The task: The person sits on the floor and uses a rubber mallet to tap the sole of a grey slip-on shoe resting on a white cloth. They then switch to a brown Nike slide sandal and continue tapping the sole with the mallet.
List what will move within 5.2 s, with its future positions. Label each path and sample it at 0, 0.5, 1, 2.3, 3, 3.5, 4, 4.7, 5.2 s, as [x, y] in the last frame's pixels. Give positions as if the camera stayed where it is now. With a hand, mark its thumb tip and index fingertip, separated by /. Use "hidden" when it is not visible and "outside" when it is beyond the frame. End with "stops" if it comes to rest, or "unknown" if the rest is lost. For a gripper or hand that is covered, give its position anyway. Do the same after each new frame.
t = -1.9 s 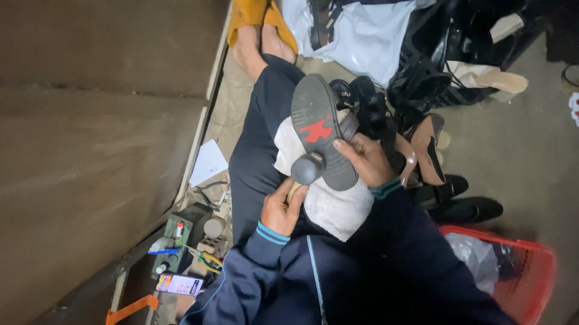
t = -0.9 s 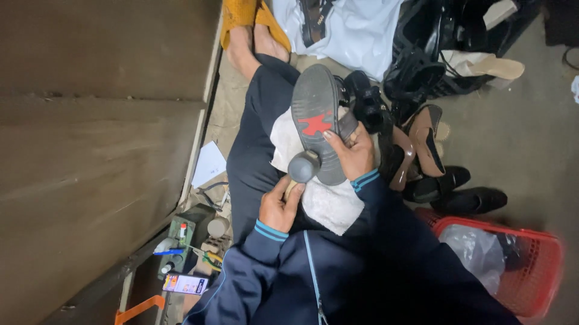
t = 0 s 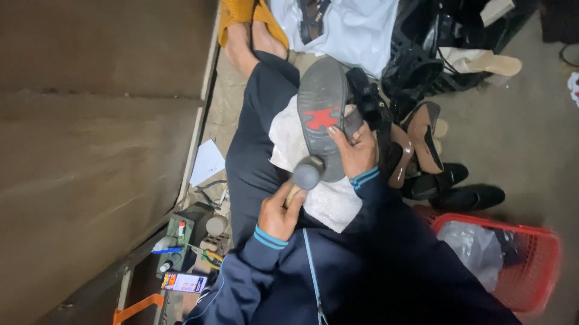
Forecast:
rubber mallet with wooden handle: [304, 179] [307, 180] [305, 178] [308, 185] [303, 175] [304, 176] [304, 177] [313, 192] [274, 169]
brown Nike slide sandal with grey and red sole: [323, 119] [321, 121] [321, 120] [334, 115] [337, 116] [338, 119] [341, 120] [377, 124] outside
left hand: [302, 194]/[300, 183] [308, 191]/[302, 176] [304, 190]/[297, 173] [308, 193]/[301, 176] [303, 188]/[297, 173] [303, 188]/[298, 172] [301, 191]/[297, 174] [311, 207]/[305, 188] [279, 186]/[277, 179]
right hand: [332, 127]/[347, 112] [342, 117]/[367, 103] [315, 113]/[341, 98] [335, 106]/[343, 107] [335, 122]/[344, 130] [339, 124]/[347, 137] [340, 123]/[347, 136] [390, 131]/[393, 130] outside

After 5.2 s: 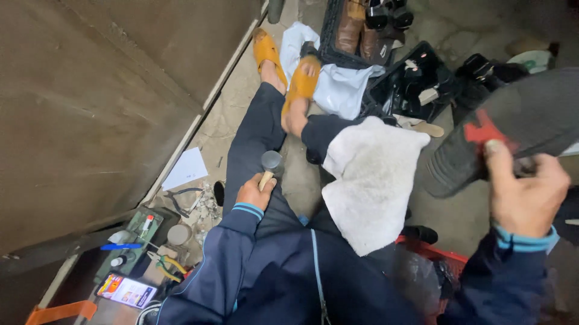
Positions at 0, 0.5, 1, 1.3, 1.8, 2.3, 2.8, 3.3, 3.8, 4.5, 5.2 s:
rubber mallet with wooden handle: [270, 166] [272, 171] [251, 176] [239, 184] [254, 177] [271, 154] [317, 145] [318, 134] [311, 125] [316, 140] [309, 136]
brown Nike slide sandal with grey and red sole: [502, 131] [362, 171] [360, 161] [350, 163] [348, 151] [326, 134] [343, 135] [340, 144] [341, 143] [363, 159] [355, 168]
left hand: [273, 181]/[269, 178] [276, 185]/[264, 179] [258, 191]/[248, 185] [247, 203]/[248, 213] [258, 191]/[256, 198] [273, 166]/[275, 172] [316, 156]/[312, 152] [317, 145]/[311, 146] [309, 136]/[302, 145] [308, 149]/[300, 155] [309, 147]/[299, 157]
right hand: [495, 142]/[508, 172] [352, 171]/[369, 146] [363, 164]/[385, 153] [352, 159]/[373, 154] [355, 154]/[359, 157] [332, 131]/[338, 132] [347, 130]/[353, 134] [345, 139]/[352, 140] [346, 139]/[353, 141] [366, 154]/[370, 134] [360, 163]/[357, 144]

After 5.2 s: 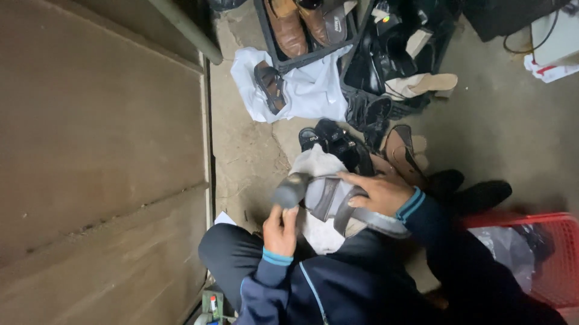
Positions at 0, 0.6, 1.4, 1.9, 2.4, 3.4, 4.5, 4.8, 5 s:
rubber mallet with wooden handle: [289, 196] [296, 200] [291, 219] [284, 200] [294, 195] [305, 204] [295, 190] stops
brown Nike slide sandal with grey and red sole: [350, 204] [340, 190] [335, 180] [328, 179] [330, 178] [344, 213] [352, 223] [349, 211] [349, 206]
left hand: [292, 209]/[288, 223] [299, 214]/[292, 225] [293, 231]/[295, 220] [288, 211]/[278, 229] [299, 208]/[297, 210] [306, 218]/[303, 217] [297, 202]/[296, 208] [300, 203]/[295, 204] [298, 204]/[293, 202]
right hand: [352, 198]/[344, 173] [338, 184]/[328, 160] [342, 175]/[349, 157] [332, 170]/[337, 157] [327, 163]/[339, 142] [335, 209]/[336, 171] [339, 218]/[325, 180] [336, 207]/[331, 159] [339, 196]/[352, 169]

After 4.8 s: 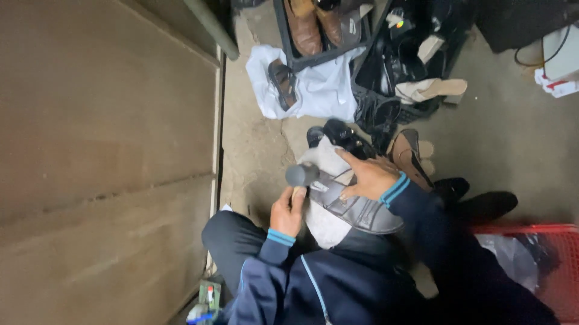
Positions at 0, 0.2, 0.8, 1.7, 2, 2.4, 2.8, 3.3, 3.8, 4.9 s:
rubber mallet with wooden handle: [299, 180] [300, 180] [305, 182] [312, 180] [309, 171] [307, 164] [306, 160] [301, 185] [307, 195] [310, 198]
brown Nike slide sandal with grey and red sole: [353, 202] [353, 198] [348, 192] [351, 196] [349, 195] [355, 194] [352, 194] [355, 196] [348, 193] [339, 176]
left hand: [305, 192]/[300, 194] [303, 193]/[298, 192] [306, 197]/[303, 208] [314, 193]/[309, 193] [310, 184]/[306, 183] [306, 179]/[305, 170] [307, 172]/[302, 169] [302, 198]/[298, 196] [309, 208]/[307, 210] [310, 211]/[307, 203]
right hand: [340, 197]/[338, 152] [344, 186]/[358, 163] [323, 183]/[337, 155] [345, 186]/[356, 158] [344, 185]/[357, 160] [358, 187]/[373, 164] [355, 186]/[373, 160] [352, 193]/[371, 161] [345, 184]/[370, 163] [341, 171]/[366, 156]

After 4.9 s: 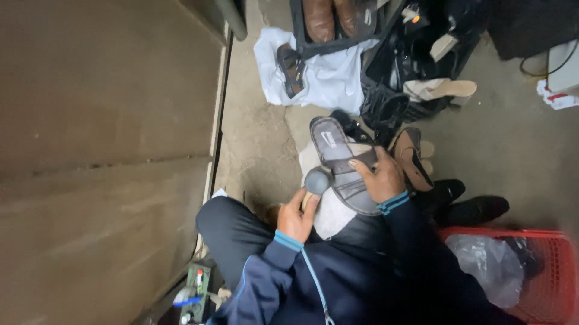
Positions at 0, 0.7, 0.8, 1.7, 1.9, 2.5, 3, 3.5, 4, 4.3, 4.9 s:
rubber mallet with wooden handle: [316, 185] [312, 184] [306, 173] [318, 188] [318, 190] [317, 183] [305, 173] [307, 180] [309, 176] [305, 174] [309, 181]
brown Nike slide sandal with grey and red sole: [346, 166] [349, 166] [347, 153] [342, 149] [343, 149] [342, 141] [345, 132] [350, 133] [359, 137] [361, 137] [360, 129]
left hand: [314, 198]/[312, 190] [315, 196]/[311, 196] [304, 189]/[306, 189] [316, 201]/[317, 201] [316, 206]/[318, 199] [316, 197]/[313, 190] [306, 192]/[305, 185] [308, 197]/[305, 186] [309, 193]/[307, 192] [306, 191]/[306, 192] [310, 197]/[311, 197]
right hand: [350, 161]/[375, 148] [353, 162]/[382, 141] [349, 149]/[382, 134] [348, 150]/[377, 140] [348, 152]/[377, 140] [341, 149]/[366, 140] [335, 154]/[345, 151] [343, 155]/[354, 154] [352, 162]/[363, 169] [345, 160]/[360, 167] [340, 153]/[352, 162]

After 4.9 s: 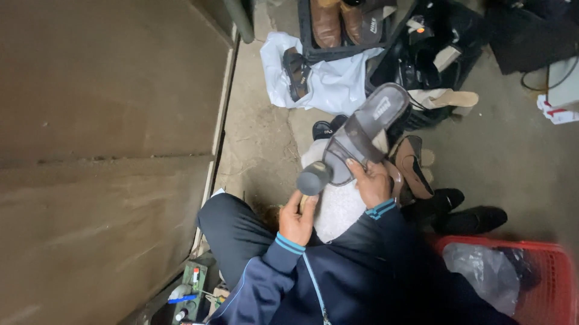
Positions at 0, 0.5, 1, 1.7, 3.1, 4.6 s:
brown Nike slide sandal with grey and red sole: [364, 135] [363, 134] [367, 136] [377, 145] [385, 155] [386, 168]
right hand: [343, 157]/[355, 167] [347, 160]/[362, 167] [347, 159]/[358, 169] [362, 168]/[363, 177] [385, 150]/[393, 148] [404, 165]/[397, 166]

